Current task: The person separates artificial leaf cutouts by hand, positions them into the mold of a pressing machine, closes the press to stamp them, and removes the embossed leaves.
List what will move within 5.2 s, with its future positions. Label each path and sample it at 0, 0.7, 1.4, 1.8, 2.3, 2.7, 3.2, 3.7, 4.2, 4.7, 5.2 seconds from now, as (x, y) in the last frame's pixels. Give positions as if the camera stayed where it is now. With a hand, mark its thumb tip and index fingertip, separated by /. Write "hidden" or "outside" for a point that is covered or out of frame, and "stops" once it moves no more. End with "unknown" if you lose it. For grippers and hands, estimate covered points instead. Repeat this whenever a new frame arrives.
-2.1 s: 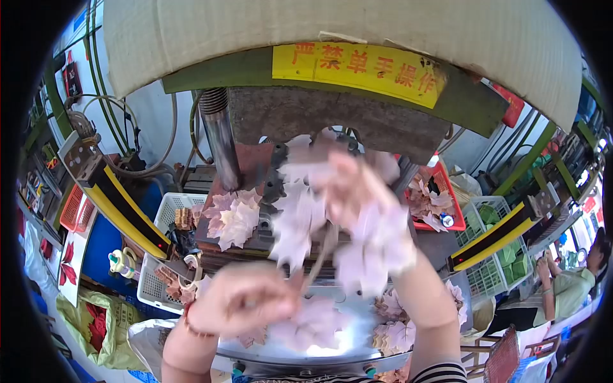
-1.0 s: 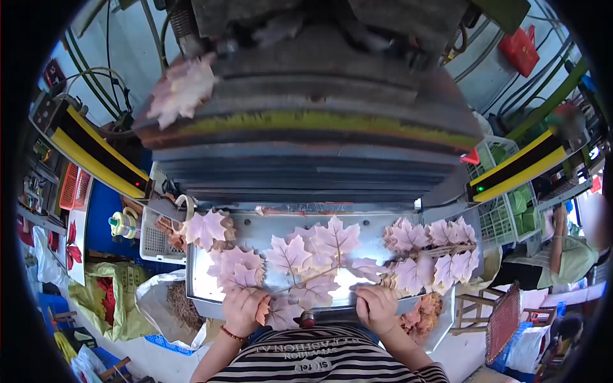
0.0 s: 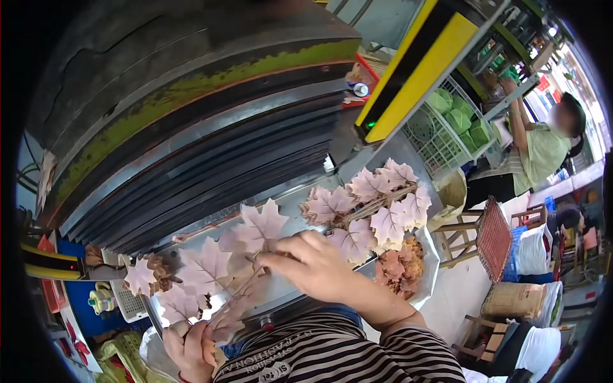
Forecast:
pink maple leaf sprig: (235, 278) (377, 205) (378, 206) (374, 208) (371, 205) (359, 210) stops
pink leaf cutout: hidden hidden hidden hidden hidden hidden (230, 258) (237, 247) (220, 220) (191, 64) (187, 62)
small orange-handled pick: (209, 351) (354, 233) (360, 230) (352, 235) (354, 233) (274, 298) (201, 263) (202, 258) (206, 258) (213, 262) (209, 265)
left hand: (207, 328)/(201, 324) (343, 229)/(342, 226) (347, 224)/(349, 221) (340, 228)/(341, 224) (346, 235)/(349, 209) (281, 290)/(278, 281) (208, 261)/(198, 246) (214, 255)/(204, 243) (217, 260)/(207, 243) (212, 257)/(213, 245) (210, 264)/(211, 251)
right hand: (283, 271)/(265, 260) (420, 195)/(411, 185) (415, 193)/(411, 183) (411, 200)/(406, 189) (408, 195)/(401, 180) (253, 254)/(251, 225) (237, 243)/(234, 234) (242, 235)/(233, 227) (230, 197)/(225, 189) (189, 34)/(194, 30) (211, 33)/(215, 26)

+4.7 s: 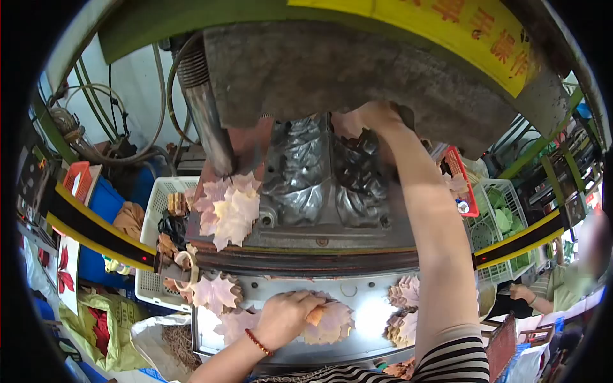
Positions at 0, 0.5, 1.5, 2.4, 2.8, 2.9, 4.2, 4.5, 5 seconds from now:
pink leaf cutout: hidden hidden (317, 305) (356, 198) stops
pink leaf cutout: hidden hidden hidden (269, 271) (265, 214) (268, 171) hidden (302, 127) (302, 127)
pink leaf cutout: hidden hidden hidden hidden hidden (257, 237) (300, 145) stops
pink leaf cutout: hidden hidden hidden hidden hidden hidden (271, 248) (271, 233) (281, 195)
small orange-handled pick: (315, 315) (309, 316) (290, 305) hidden hidden hidden hidden hidden hidden
left hand: (315, 311)/(321, 301) (309, 316)/(318, 306) (310, 303)/(300, 293) (275, 259)/(286, 246) (266, 232)/(269, 224) (259, 231)/(265, 223) (274, 243)/(274, 233) (273, 243)/(277, 240) (268, 247)/(271, 247)
right hand: (360, 93)/(362, 90) (382, 107)/(385, 100) (354, 134)/(357, 109) (358, 210)/(360, 188) (275, 201)/(281, 194) (277, 162)/(282, 157) (290, 170)/(297, 151) (278, 201)/(286, 195) (283, 181)/(290, 176)

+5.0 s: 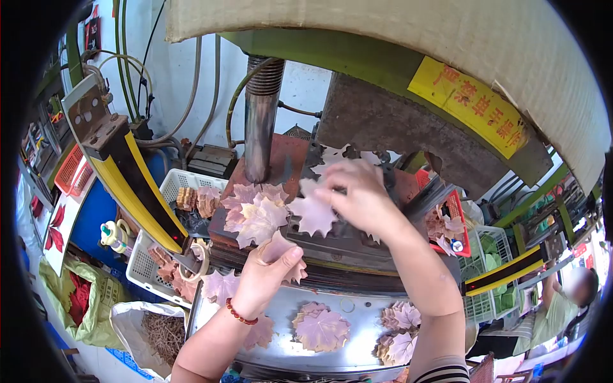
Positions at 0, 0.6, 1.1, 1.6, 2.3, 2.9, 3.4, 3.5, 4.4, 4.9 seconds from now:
pink maple leaf sprig: hidden hidden hidden (393, 221) (334, 345) (332, 345) (334, 343) (344, 345) (458, 327) (452, 330)
pink leaf cutout: (314, 208) (329, 210) (329, 210) (329, 210) (329, 210) hidden hidden hidden hidden hidden
small orange-handled pick: hidden hidden hidden (369, 191) (273, 377) (271, 375) (271, 374) (270, 376) (426, 339) (394, 355)
left hand: (299, 249)/(298, 250) (298, 232)/(299, 236) (376, 126)/(383, 133) (399, 194)/(389, 201) (280, 366)/(281, 361) (279, 364)/(278, 359) (279, 361)/(280, 356) (278, 361)/(280, 356) (430, 334)/(434, 327) (399, 348)/(411, 342)
right hand: (321, 196)/(326, 193) (393, 136)/(375, 129) (382, 177)/(378, 176) (374, 154)/(368, 131) (357, 365)/(358, 360) (357, 365)/(360, 360) (362, 363)/(366, 358) (358, 352)/(357, 343) (474, 323)/(476, 311) (462, 328)/(464, 319)

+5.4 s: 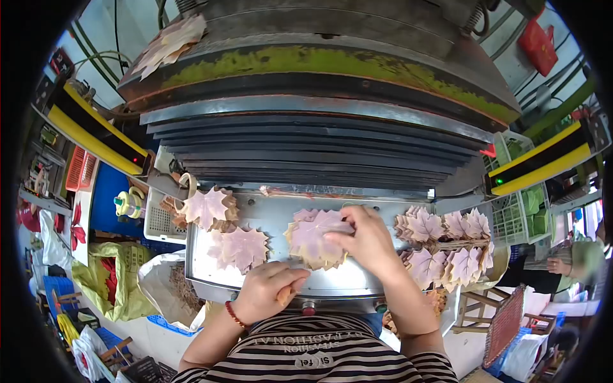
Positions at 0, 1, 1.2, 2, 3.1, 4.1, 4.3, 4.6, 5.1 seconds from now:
pink leaf cutout: (321, 235) (323, 233) (326, 229) (343, 217) (359, 72) (340, 27) stops
pink leaf cutout: hidden hidden hidden hidden (330, 220) (318, 179) (323, 194) (352, 107) (350, 96)
small orange-handled pick: (284, 295) (302, 226) (300, 232) (296, 225) (286, 211) (261, 180) hidden hidden hidden
left hand: (301, 280)/(307, 275) (311, 225)/(310, 213) (315, 229)/(312, 218) (315, 222)/(309, 204) (314, 213)/(308, 211) (300, 171)/(291, 175) (304, 187)/(296, 190) (318, 239)/(319, 220) (282, 205)/(286, 190)
right hand: (330, 235)/(343, 213) (350, 244)/(345, 236) (349, 237)/(341, 225) (367, 226)/(362, 214) (384, 66)/(385, 59) (359, 47)/(363, 33) (332, 156)/(349, 120) (368, 84)/(377, 82) (354, 91)/(358, 76)

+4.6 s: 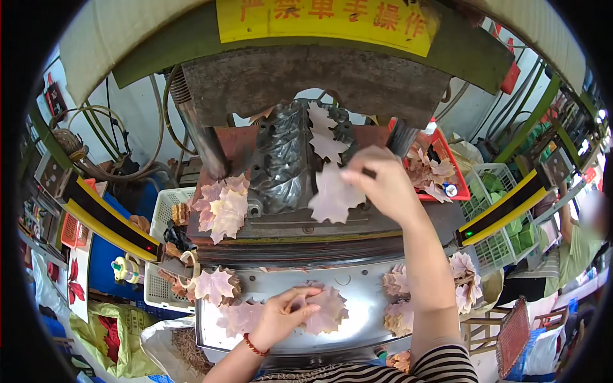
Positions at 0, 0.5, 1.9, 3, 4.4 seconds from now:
pink leaf cutout: hidden hidden (237, 161) (276, 115) (276, 115)
pink leaf cutout: hidden hidden (219, 205) (262, 186) (262, 186)
left hand: (318, 308)/(317, 292) (286, 285)/(286, 272) (232, 195)/(244, 193) (217, 217)/(232, 218) (317, 116)/(315, 116)
right hand: (347, 176)/(355, 172) (336, 186)/(339, 171) (246, 151)/(253, 146) (288, 145)/(285, 136) (321, 128)/(324, 131)

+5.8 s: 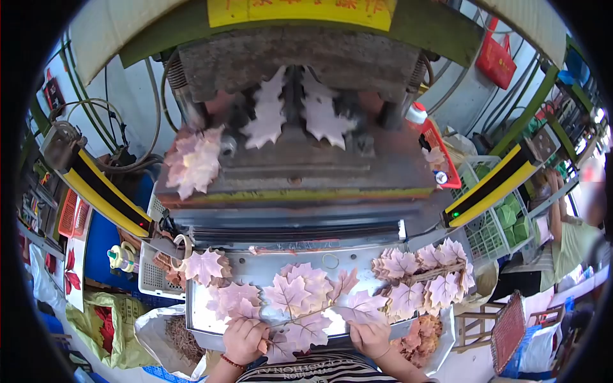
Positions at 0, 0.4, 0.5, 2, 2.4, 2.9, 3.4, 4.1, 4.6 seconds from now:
pink maple leaf sprig: (311, 311) (313, 313) (314, 312) (437, 273) (424, 275) stops
pink leaf cutout: hidden hidden hidden hidden (305, 285) (318, 281) (316, 283) (324, 292) (343, 280)
small orange-handled pick: (262, 345) (262, 345) (262, 345) (401, 290) (310, 339) (277, 292) (279, 288) (304, 258) (298, 265)
left hand: (267, 332)/(264, 326) (269, 331)/(264, 325) (269, 331)/(265, 326) (411, 284)/(414, 277) (321, 326)/(324, 321) (293, 288)/(292, 270) (304, 286)/(297, 279) (310, 267)/(305, 248) (312, 263)/(319, 248)
right hand: (349, 327)/(353, 328) (351, 329)/(350, 323) (351, 329)/(350, 323) (472, 263)/(477, 251) (322, 292)/(330, 269) (331, 278)/(335, 271) (336, 282)/(333, 276) (334, 287)/(335, 281) (355, 280)/(354, 273)

